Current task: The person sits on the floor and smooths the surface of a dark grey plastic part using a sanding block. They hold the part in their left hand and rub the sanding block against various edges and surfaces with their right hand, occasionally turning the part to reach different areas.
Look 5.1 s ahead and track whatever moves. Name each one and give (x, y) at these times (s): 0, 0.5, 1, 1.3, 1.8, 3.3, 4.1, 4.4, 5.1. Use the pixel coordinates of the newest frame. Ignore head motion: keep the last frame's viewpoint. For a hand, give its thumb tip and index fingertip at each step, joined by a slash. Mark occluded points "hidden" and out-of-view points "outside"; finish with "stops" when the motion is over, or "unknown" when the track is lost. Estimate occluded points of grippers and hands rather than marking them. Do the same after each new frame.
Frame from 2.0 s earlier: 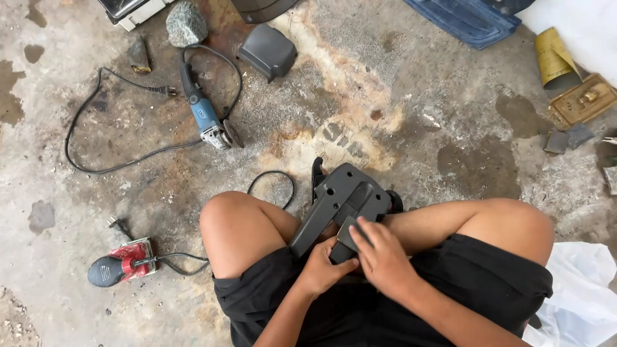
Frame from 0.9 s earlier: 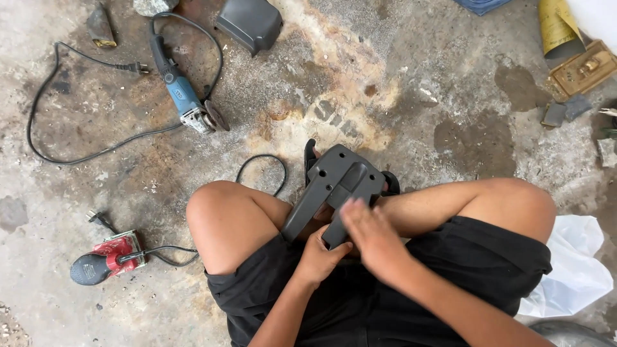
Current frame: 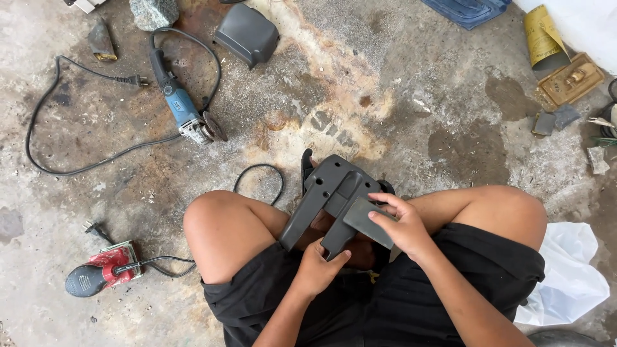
grey sanding block: (370, 221) (359, 224) (364, 211) (364, 208) (362, 212) (355, 216) (331, 235) (334, 227) (381, 206)
left hand: (349, 251)/(345, 252) (348, 251)/(348, 250) (349, 252)/(344, 251) (347, 252)/(348, 242) (345, 253)/(337, 256) (341, 251)/(328, 274) (339, 250)/(331, 268) (338, 250)/(333, 265) (345, 240)/(344, 235)
right hand: (370, 214)/(367, 195) (353, 259)/(351, 214) (364, 231)/(346, 206) (366, 225)/(349, 199) (364, 227)/(348, 202) (357, 225)/(340, 211) (338, 248)/(320, 233) (342, 242)/(323, 227) (394, 204)/(382, 185)

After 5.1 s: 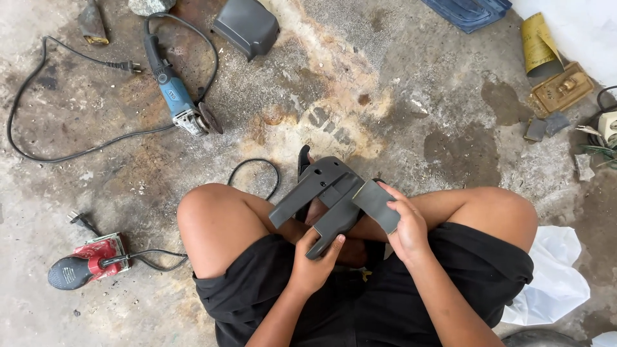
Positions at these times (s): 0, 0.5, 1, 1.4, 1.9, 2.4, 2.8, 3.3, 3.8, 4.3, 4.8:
grey sanding block: (377, 204) (384, 203) (376, 200) (360, 215) (363, 215) (363, 214) (388, 195) (358, 225) (344, 230) (331, 238) (327, 235)
left hand: (341, 237)/(340, 231) (342, 238)/(327, 257) (343, 237)/(327, 257) (342, 240)/(329, 259) (343, 242)/(335, 258) (343, 242)/(338, 254) (340, 243)/(329, 261) (339, 243)/(333, 258) (337, 247)/(332, 259) (339, 242)/(335, 251) (337, 240)/(333, 251)
right hand: (391, 202)/(379, 183) (398, 201)/(388, 183) (383, 214)/(375, 189) (355, 234)/(347, 207) (355, 228)/(349, 204) (355, 227)/(349, 204) (396, 197)/(387, 179) (357, 246)/(343, 224) (345, 248)/(330, 228) (336, 259)/(320, 238) (335, 253)/(317, 235)

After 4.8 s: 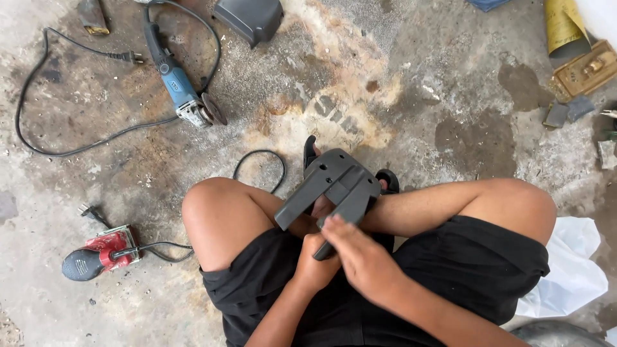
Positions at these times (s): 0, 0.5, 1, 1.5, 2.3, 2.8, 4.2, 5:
grey sanding block: (334, 228) (334, 218) (331, 221) (346, 201) (376, 194) (365, 209) (328, 229) (346, 219)
left hand: (345, 234)/(340, 244) (345, 233)/(340, 244) (348, 233)/(341, 245) (348, 235)/(340, 247) (351, 232)/(344, 244) (352, 231)/(347, 242) (351, 231)/(340, 249) (353, 231)/(328, 249)
right hand: (342, 247)/(323, 229) (343, 239)/(325, 218) (338, 245)/(321, 227) (351, 216)/(334, 202) (383, 197)/(373, 181) (365, 219)/(353, 198) (332, 232)/(327, 234) (355, 235)/(357, 234)

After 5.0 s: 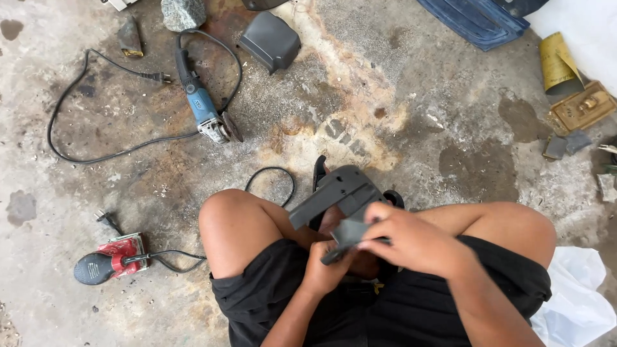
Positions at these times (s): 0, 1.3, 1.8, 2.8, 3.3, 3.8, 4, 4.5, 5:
dark grey plastic part: (343, 200) (339, 241) (340, 246) (357, 244) (357, 272) (352, 243) (357, 239) (354, 271) (351, 274)
grey sanding block: (354, 233) (343, 266) (358, 268) (362, 268) (389, 269) (369, 275) (361, 268) (371, 259) (357, 261)
left hand: (359, 248)/(334, 264) (358, 297)/(323, 300) (370, 298)/(361, 289) (382, 305)/(365, 304) (378, 311)/(351, 311) (377, 306)/(356, 307) (378, 308)/(346, 313) (378, 309)/(352, 305) (376, 305)/(354, 304)
right hand: (362, 248)/(364, 248) (345, 279)/(339, 280) (370, 291)/(353, 273) (375, 282)/(355, 271) (402, 295)/(389, 269) (384, 307)/(365, 279) (374, 294)/(356, 273) (387, 282)/(369, 263) (368, 283)/(351, 264)

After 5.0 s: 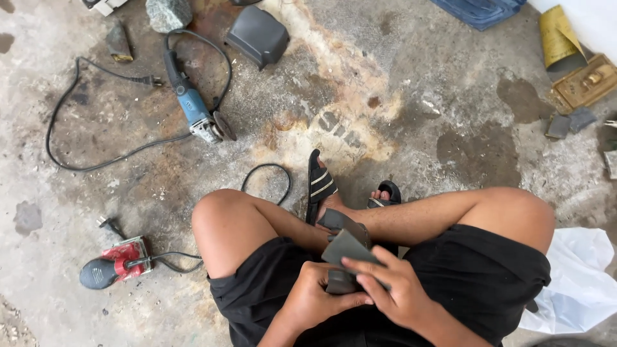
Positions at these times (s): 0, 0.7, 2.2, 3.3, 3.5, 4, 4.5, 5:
dark grey plastic part: (345, 268) (347, 259) (352, 270) (350, 266) (345, 269) (348, 254) (350, 262) (351, 262)
grey sanding block: (351, 254) (371, 255) (366, 251) (362, 247) (356, 249) (382, 247) (367, 243) (361, 246)
left hand: (371, 298)/(350, 298) (371, 297)/(338, 296) (380, 302)/(365, 292) (376, 299)/(354, 292) (373, 294)/(347, 292) (365, 287)/(356, 277) (377, 292)/(350, 291) (379, 294)/(349, 290)
right hand: (362, 276)/(345, 258) (382, 263)/(363, 256) (383, 264)/(375, 239) (370, 268)/(359, 254) (363, 274)/(352, 258) (391, 269)/(377, 259) (380, 263)/(363, 247) (374, 268)/(355, 251)

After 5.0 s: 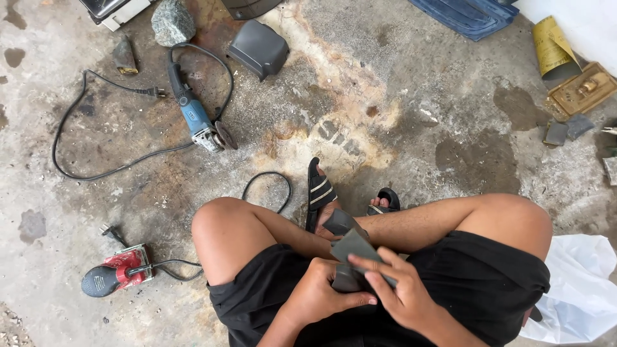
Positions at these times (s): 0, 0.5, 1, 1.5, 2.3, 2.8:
dark grey plastic part: (347, 268) (351, 267) (353, 270) (353, 265) (345, 252) (370, 219)
grey sanding block: (358, 252) (366, 247) (360, 256) (376, 262) (394, 240) (423, 228)
left hand: (375, 300)/(346, 296) (377, 303)/(354, 297) (379, 306)/(367, 295) (374, 300)/(362, 292) (356, 276)/(348, 271) (379, 249)/(368, 261)
right hand: (370, 274)/(352, 257) (371, 262)/(359, 243) (380, 259)/(351, 259) (401, 261)/(369, 250) (416, 257)/(386, 238) (440, 226)/(411, 215)

